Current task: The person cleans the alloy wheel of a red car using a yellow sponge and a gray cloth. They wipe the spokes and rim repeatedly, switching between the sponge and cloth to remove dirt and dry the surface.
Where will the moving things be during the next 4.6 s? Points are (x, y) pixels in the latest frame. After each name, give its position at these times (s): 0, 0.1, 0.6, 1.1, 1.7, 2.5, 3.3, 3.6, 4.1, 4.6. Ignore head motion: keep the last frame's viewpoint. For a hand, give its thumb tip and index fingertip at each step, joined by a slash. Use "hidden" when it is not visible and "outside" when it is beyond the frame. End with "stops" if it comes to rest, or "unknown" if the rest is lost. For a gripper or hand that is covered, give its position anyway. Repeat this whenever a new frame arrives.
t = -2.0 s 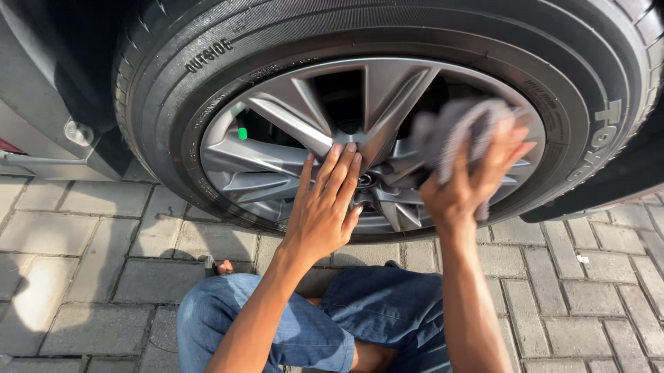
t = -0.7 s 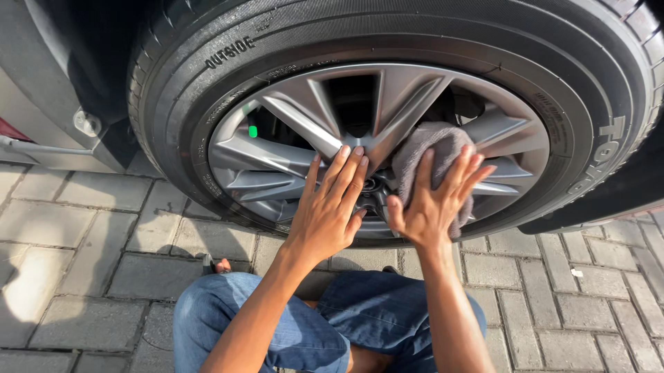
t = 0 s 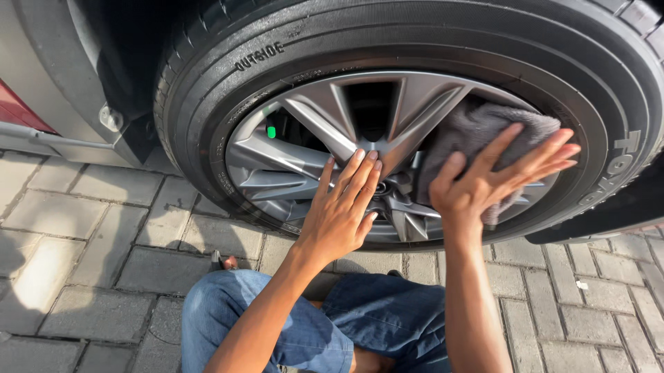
gray and yellow microfiber cloth: (486, 150) (457, 161) (448, 173) (442, 172) (461, 166) (442, 180) (392, 209) (394, 206) (390, 212) (381, 212)
left hand: (377, 212)/(380, 165) (376, 213)/(379, 165) (371, 173)/(380, 154) (347, 167)/(367, 139) (351, 166)/(360, 143) (346, 165)/(367, 139) (348, 167)/(368, 139) stops
right hand: (466, 152)/(520, 125) (427, 166)/(457, 135) (424, 176)/(446, 146) (409, 181)/(421, 152) (435, 172)/(461, 144) (422, 189)/(421, 167) (364, 216)/(356, 200) (379, 211)/(371, 192) (379, 227)/(364, 206) (360, 209)/(339, 182)

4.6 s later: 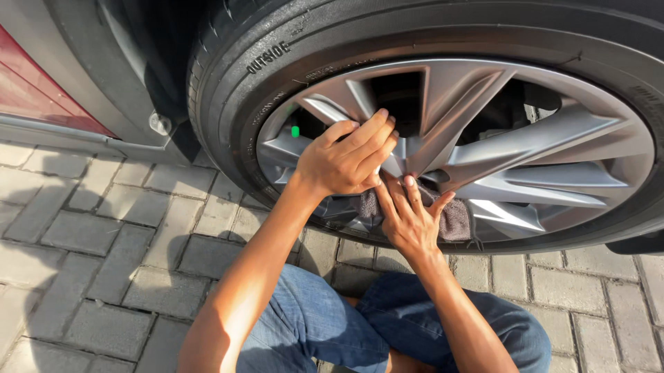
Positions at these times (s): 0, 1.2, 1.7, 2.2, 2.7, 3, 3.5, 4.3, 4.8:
gray and yellow microfiber cloth: (420, 212) (436, 219) (381, 214) (386, 255) (372, 227) (469, 242) (475, 115) (441, 195) (458, 203)
right hand: (398, 208)/(374, 180) (441, 223)/(433, 202) (385, 223)/(371, 205) (381, 234)/(366, 219) (385, 222)/(374, 194) (491, 250)/(495, 215) (452, 148)/(449, 85) (414, 207)/(394, 183) (442, 218)/(427, 196)

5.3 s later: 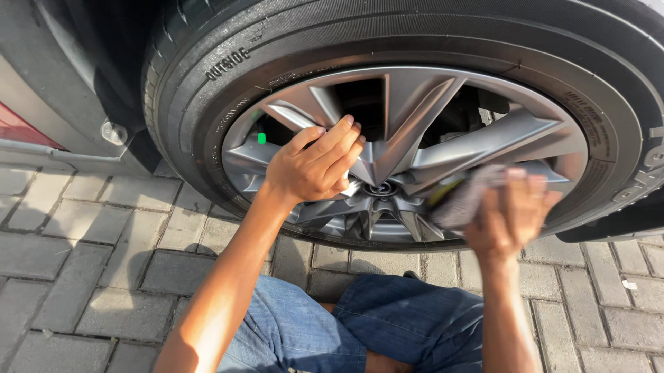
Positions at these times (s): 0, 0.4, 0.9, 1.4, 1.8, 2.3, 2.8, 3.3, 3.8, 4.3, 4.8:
gray and yellow microfiber cloth: (472, 199) (487, 210) (451, 222) (444, 230) (414, 244) (358, 258) (317, 256) (317, 241) (366, 290) (339, 283) (374, 137)
left hand: (345, 172)/(358, 147) (344, 169)/(362, 141) (344, 169)/(364, 142) (345, 174)/(362, 144) (343, 169)/(361, 142) (346, 176)/(357, 147) (342, 168)/(361, 142) (342, 169)/(361, 141) (372, 268)/(381, 219) (353, 284)/(352, 234) (407, 165)/(442, 104)
right hand: (494, 194)/(483, 187) (499, 205)/(501, 195) (459, 229)/(466, 208) (443, 239)/(467, 215) (412, 261)/(438, 229) (357, 274)/(366, 240) (307, 253)/(291, 237) (286, 246)/(267, 234) (373, 274)/(354, 258) (426, 286)/(385, 269) (512, 184)/(529, 142)

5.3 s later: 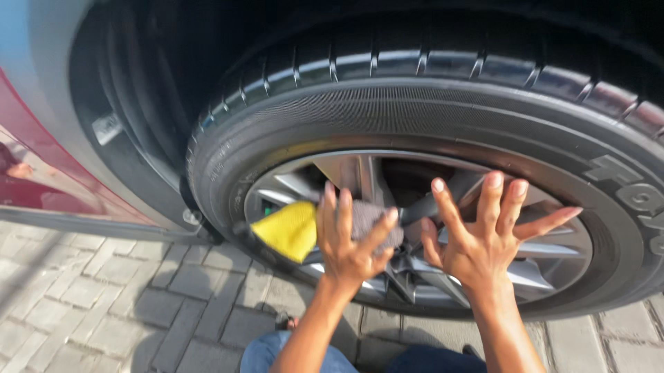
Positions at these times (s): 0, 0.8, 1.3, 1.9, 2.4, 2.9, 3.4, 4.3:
gray and yellow microfiber cloth: (327, 228) (328, 198) (328, 204) (324, 204) (327, 206) (318, 197) (323, 199) (285, 211)
left hand: (392, 251)/(395, 213) (399, 208)/(379, 162) (397, 218)/(382, 176) (393, 221)/(391, 169) (395, 216)/(385, 163) (395, 209)/(382, 155) (395, 210)/(381, 154) (335, 207)/(320, 187)
right hand: (420, 221)/(434, 180) (431, 215)/(432, 180) stops

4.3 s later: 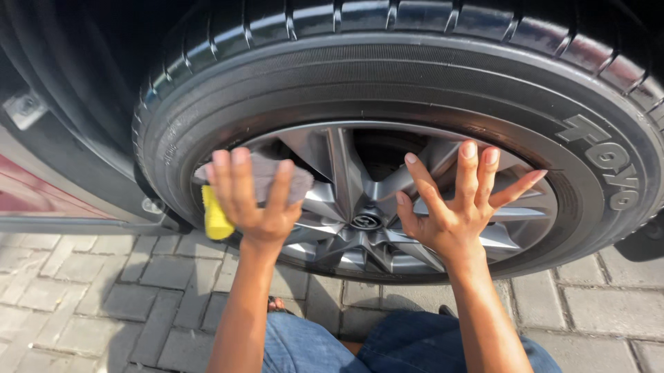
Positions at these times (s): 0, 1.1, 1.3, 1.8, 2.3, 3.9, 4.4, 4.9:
gray and yellow microfiber cloth: (251, 192) (257, 223) (242, 220) (260, 222) (262, 221) (263, 242) (270, 239) (265, 241)
left hand: (306, 184)/(287, 163) (310, 228)/(286, 208) (291, 214)/(275, 205) (302, 219)/(284, 209) (295, 221)/(280, 207) (295, 237)/(280, 244) (302, 242)/(285, 237) (298, 240)/(284, 242)
right hand: (404, 185)/(405, 157) (406, 191)/(422, 157) (410, 192)/(421, 163) stops

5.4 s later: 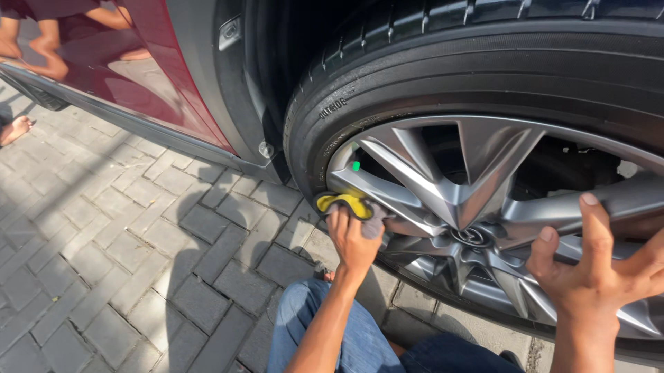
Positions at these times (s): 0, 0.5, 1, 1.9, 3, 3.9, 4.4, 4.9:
gray and yellow microfiber cloth: (351, 211) (371, 222) (353, 209) (376, 243) (409, 256) (399, 250) (385, 249) (391, 250)
left hand: (377, 217)/(361, 205) (402, 233)/(386, 218) (377, 214)/(366, 211) (394, 258)/(378, 240) (426, 259)/(416, 250) (417, 254)/(407, 241) (400, 252)/(395, 246) (408, 249)/(404, 247)

